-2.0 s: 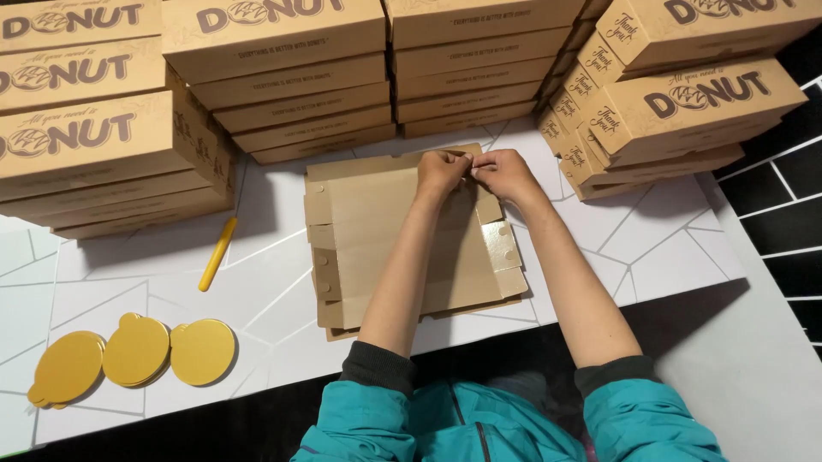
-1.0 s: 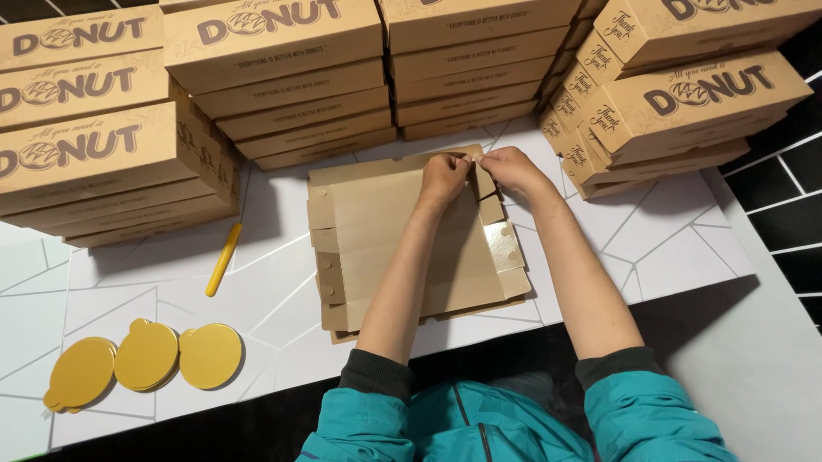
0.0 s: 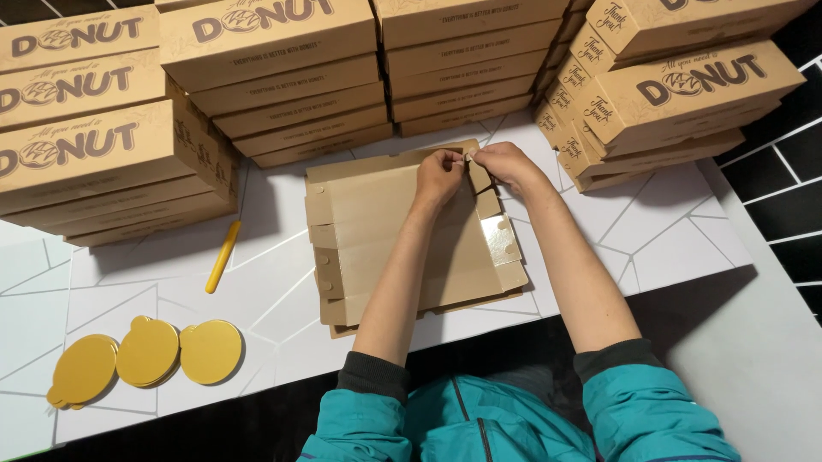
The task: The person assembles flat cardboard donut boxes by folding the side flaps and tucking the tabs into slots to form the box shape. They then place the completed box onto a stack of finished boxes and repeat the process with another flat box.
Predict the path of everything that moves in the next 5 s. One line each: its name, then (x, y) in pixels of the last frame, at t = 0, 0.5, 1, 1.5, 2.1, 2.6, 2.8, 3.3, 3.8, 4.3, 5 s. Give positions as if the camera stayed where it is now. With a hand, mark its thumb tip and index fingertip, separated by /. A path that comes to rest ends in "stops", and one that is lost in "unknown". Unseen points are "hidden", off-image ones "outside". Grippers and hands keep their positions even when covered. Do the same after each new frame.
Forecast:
left hand: (460, 161)/(461, 160) (464, 165)/(460, 156) (465, 163)/(458, 152) (462, 163)/(462, 161) (456, 175)/(456, 160) (323, 195)/(305, 182) (319, 194)/(305, 177) (318, 167)/(317, 168) (315, 180)/(313, 187) stops
right hand: (475, 157)/(472, 159) (474, 160)/(475, 157) (467, 160)/(463, 159) (462, 165)/(460, 172) (463, 169)/(461, 168) (355, 212)/(347, 188) (342, 214)/(335, 193) (347, 217)/(330, 204) (346, 202)/(339, 193) (320, 193)/(319, 187) (313, 187)/(321, 192)

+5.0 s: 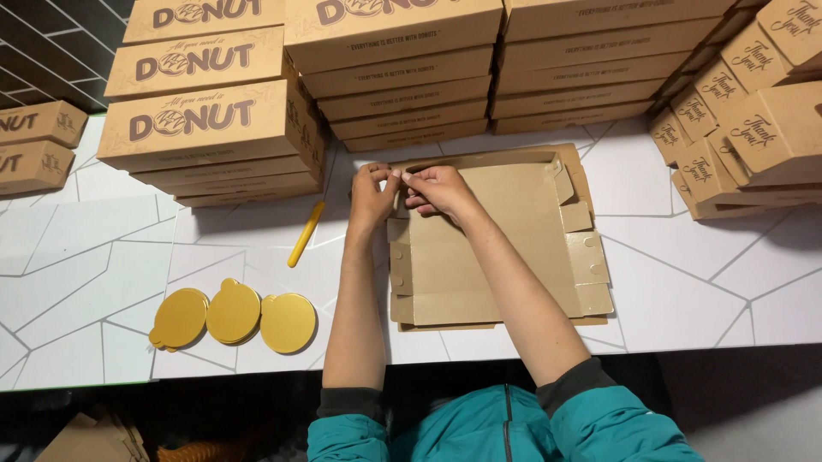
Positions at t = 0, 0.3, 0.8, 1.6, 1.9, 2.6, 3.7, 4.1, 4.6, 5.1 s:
left hand: (399, 171)/(400, 181) (384, 181)/(383, 179) (401, 175)/(404, 184) (393, 179)/(402, 181) (403, 177)/(406, 180) (405, 175)/(403, 176) (403, 193)/(402, 182) (414, 181)/(399, 171) (549, 262)/(557, 230) (544, 263)/(547, 234)
right hand: (403, 177)/(408, 182) (407, 179)/(409, 184) (410, 174)/(412, 181) (410, 173)/(410, 179) (410, 182)/(412, 176) (416, 183)/(413, 179) (426, 173)/(421, 165) (526, 168)/(518, 149) (583, 193)/(577, 187) (586, 229)/(589, 224)

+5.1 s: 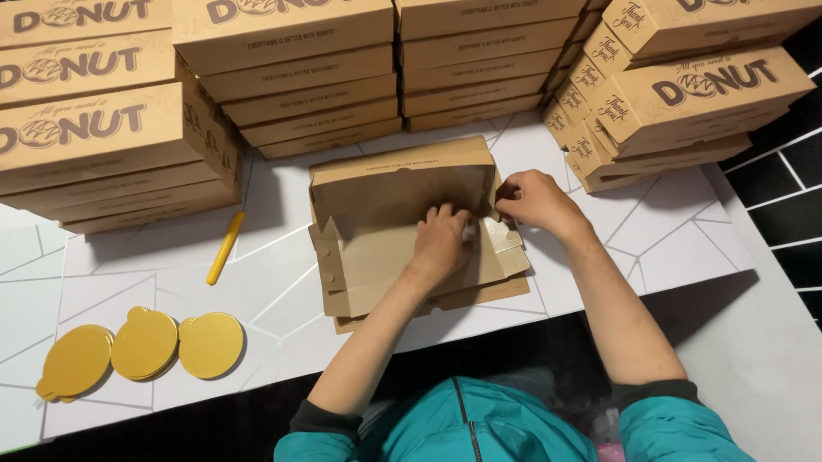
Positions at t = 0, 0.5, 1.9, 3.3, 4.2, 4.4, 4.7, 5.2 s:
left hand: (466, 248)/(466, 221) (485, 209)/(475, 204) (486, 215)/(477, 210) (486, 216)/(481, 214) (486, 223)/(483, 216) (492, 232)/(490, 230) (490, 226)/(481, 231) (483, 224)/(476, 229)
right hand: (496, 210)/(499, 206) (492, 214)/(491, 210) (494, 211)/(490, 214) stops

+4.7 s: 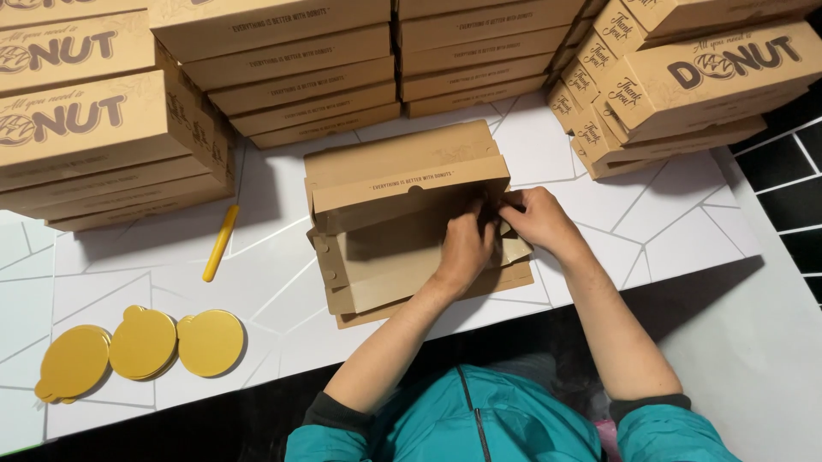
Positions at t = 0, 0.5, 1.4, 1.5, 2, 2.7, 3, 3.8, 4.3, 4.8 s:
left hand: (494, 218)/(485, 222) (487, 215)/(479, 220) (516, 260)/(495, 248) (510, 262)/(496, 255) (502, 250)/(491, 251) (509, 232)/(487, 225) (506, 230)/(481, 227) (505, 215)/(484, 217) (495, 219)/(478, 215) (492, 226)/(479, 220)
right hand: (502, 213)/(497, 208) (495, 207)/(493, 209) (500, 216)/(504, 208) (507, 217)/(506, 206) (522, 216)/(511, 209) (498, 213)/(497, 220) (504, 214)/(498, 221) (495, 220)/(496, 220) (490, 215)/(494, 220) (492, 214)/(496, 221)

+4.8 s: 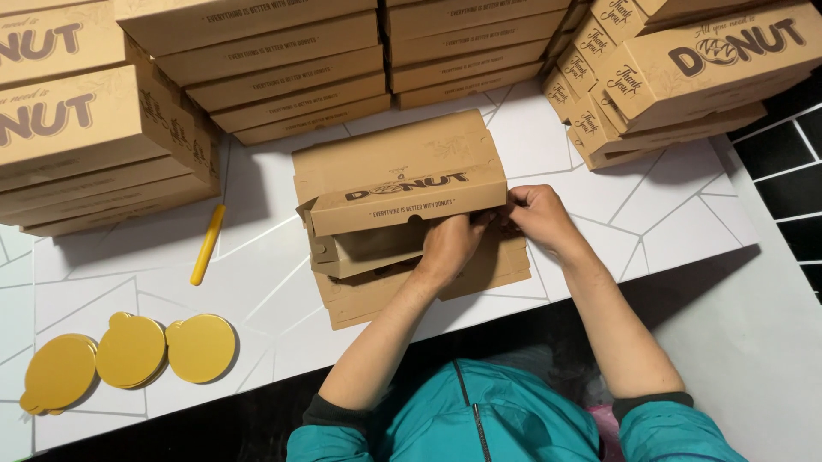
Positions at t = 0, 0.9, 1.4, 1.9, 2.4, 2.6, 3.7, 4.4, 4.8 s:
brown cardboard donut box: (407, 219) (409, 217) (415, 214) (410, 213) (408, 217) (407, 216) (401, 197) (400, 201) (402, 204)
left hand: (488, 220)/(474, 214) (492, 226)/(490, 210) (485, 226)/(485, 213) (442, 255)/(440, 222) (318, 236)/(296, 197) (313, 214)/(306, 203) (316, 182)/(301, 176) (301, 191)/(312, 215) (312, 211)/(316, 211)
right hand: (487, 207)/(492, 214) (499, 211)/(493, 202) (508, 206)/(501, 199) (507, 212)/(501, 198) (389, 241)/(385, 232) (350, 244)/(353, 227) (340, 274)/(331, 253) (337, 215)/(345, 206) (321, 195)/(352, 202)

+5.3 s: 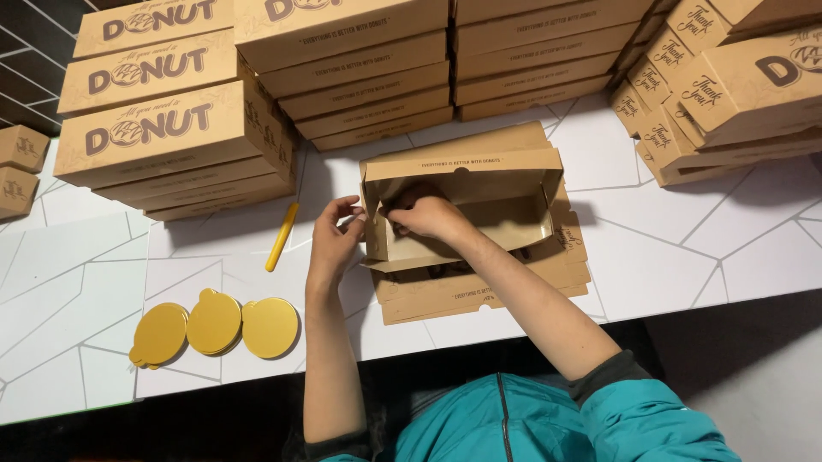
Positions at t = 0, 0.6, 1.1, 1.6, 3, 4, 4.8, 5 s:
left hand: (364, 218)/(359, 200) (373, 220)/(383, 226) (370, 220)/(381, 222) (369, 219)/(377, 222) (372, 220)/(378, 223) (384, 232)/(382, 224) (374, 226)/(381, 230) (379, 229)/(387, 234)
right hand: (383, 220)/(403, 230) (393, 224)/(405, 232) (405, 223)/(394, 225) (398, 219)/(390, 215) (369, 224)/(388, 217) (385, 226)/(411, 226) stops

